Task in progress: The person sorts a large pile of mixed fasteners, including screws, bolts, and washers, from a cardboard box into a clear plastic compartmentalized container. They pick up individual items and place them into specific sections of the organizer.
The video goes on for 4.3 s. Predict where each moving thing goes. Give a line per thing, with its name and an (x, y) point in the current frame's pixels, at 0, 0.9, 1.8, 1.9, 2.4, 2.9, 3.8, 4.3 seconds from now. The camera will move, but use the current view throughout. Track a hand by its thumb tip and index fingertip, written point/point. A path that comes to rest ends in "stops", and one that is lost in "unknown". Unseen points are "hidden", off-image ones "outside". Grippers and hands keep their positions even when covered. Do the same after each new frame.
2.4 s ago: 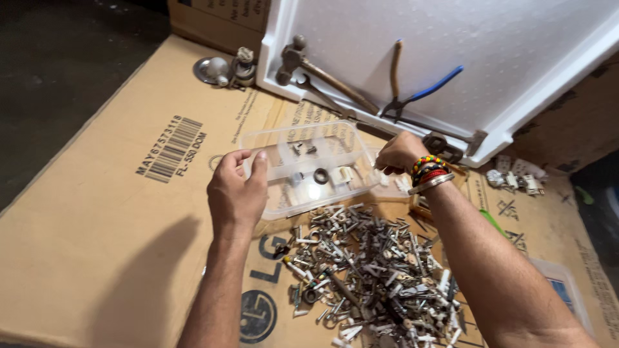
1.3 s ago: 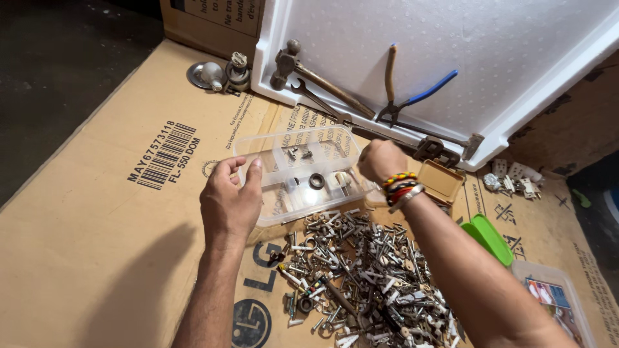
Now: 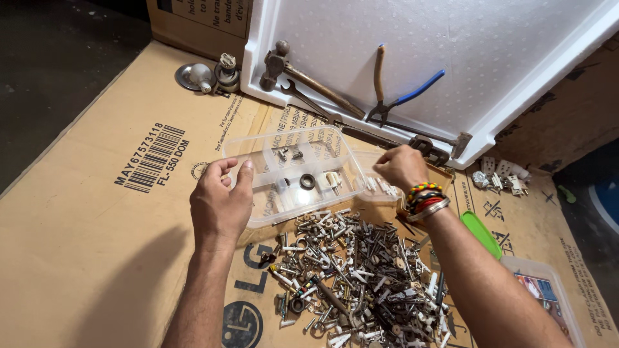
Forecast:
right hand: (376, 167)/(379, 166) (349, 212)/(347, 208) (392, 175)/(379, 171) (389, 171)/(381, 168) (375, 228)/(371, 223) (366, 229)/(366, 225) (381, 195)/(383, 192) (360, 256)/(359, 250)

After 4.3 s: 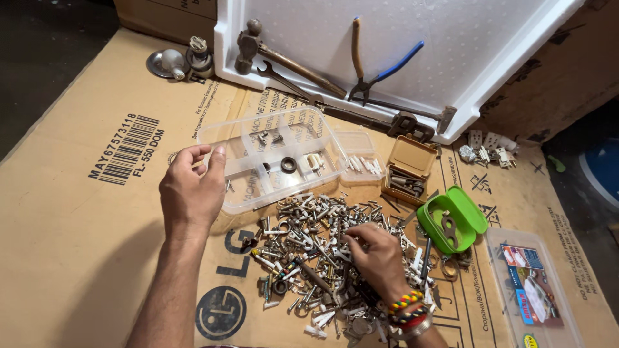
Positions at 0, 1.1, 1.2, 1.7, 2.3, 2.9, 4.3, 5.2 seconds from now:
thin metal screw: hidden hidden hidden (315, 231) (290, 125) (282, 128) stops
right hand: (347, 238)/(346, 233) (319, 237)/(323, 236) (322, 240)/(323, 239) (337, 226)/(338, 225) (307, 131)/(309, 124) (354, 170)/(353, 168) (274, 133)/(273, 124) (301, 214)/(304, 204)

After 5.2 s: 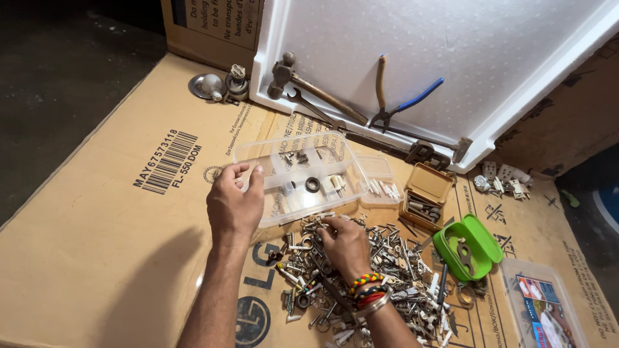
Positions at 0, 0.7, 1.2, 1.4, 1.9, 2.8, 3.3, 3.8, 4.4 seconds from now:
clear plastic compartment organizer: (299, 180) (294, 178) (289, 176) (285, 176) (288, 177) (292, 176) (285, 175) (292, 177) (302, 177)
right hand: (320, 229)/(323, 219) (337, 208)/(336, 203) (283, 152)/(282, 147) (279, 154)/(277, 146) (308, 196)/(307, 193) (310, 157)/(311, 148) (283, 156)/(278, 150) (278, 236)/(280, 226) (287, 264)/(281, 258)

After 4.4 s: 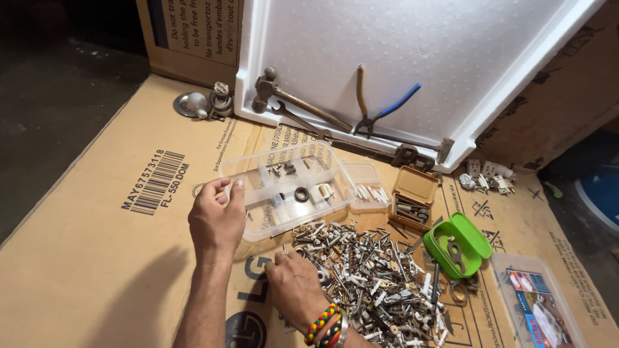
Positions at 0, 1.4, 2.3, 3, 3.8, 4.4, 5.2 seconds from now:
clear plastic compartment organizer: (287, 190) (268, 188) (283, 190) (275, 189) (273, 193) (282, 190) (283, 190)
right hand: (278, 278)/(272, 272) (270, 174)/(269, 165) (276, 275)/(276, 273) (276, 169)/(276, 164) (302, 192)/(303, 189) (370, 262)/(367, 255) (370, 263)/(369, 258)

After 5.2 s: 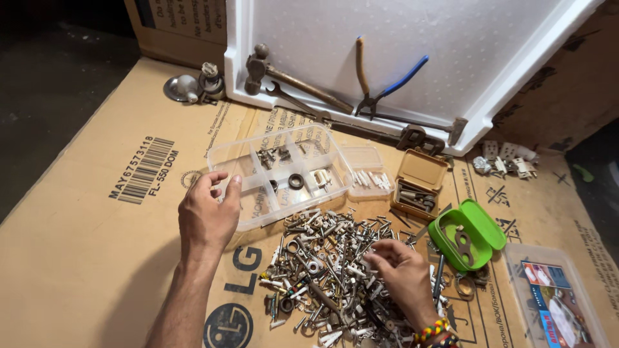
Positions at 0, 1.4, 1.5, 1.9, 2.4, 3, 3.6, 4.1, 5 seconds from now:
right hand: (373, 253)/(372, 248) (384, 240)/(383, 240) (389, 232)/(386, 231) (378, 227)/(379, 226) (383, 245)/(382, 239) (385, 246)/(380, 242) (374, 180)/(373, 177) (373, 234)/(370, 227) (386, 241)/(384, 233)

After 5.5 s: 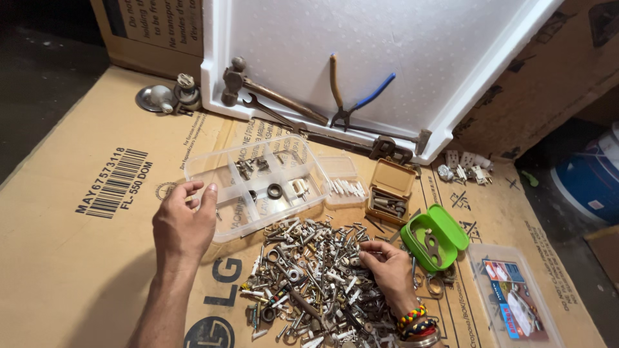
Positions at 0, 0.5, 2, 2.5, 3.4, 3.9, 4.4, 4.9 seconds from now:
dark metal screw: hidden hidden hidden hidden (352, 242) (238, 201) (237, 216) (237, 216)
left hand: (212, 188)/(200, 187) (213, 189)/(201, 188) (217, 193)/(204, 191) (219, 194)/(204, 191) (206, 184)/(199, 186) (184, 175)/(188, 182) (192, 178)/(195, 186) (203, 179)/(200, 188)
right hand: (362, 255)/(362, 245) (352, 208)/(350, 201) (362, 246)/(358, 240) (340, 244)/(342, 245) (355, 246)/(351, 239) (241, 204)/(242, 193) (310, 216)/(314, 211) (312, 274)/(310, 269)

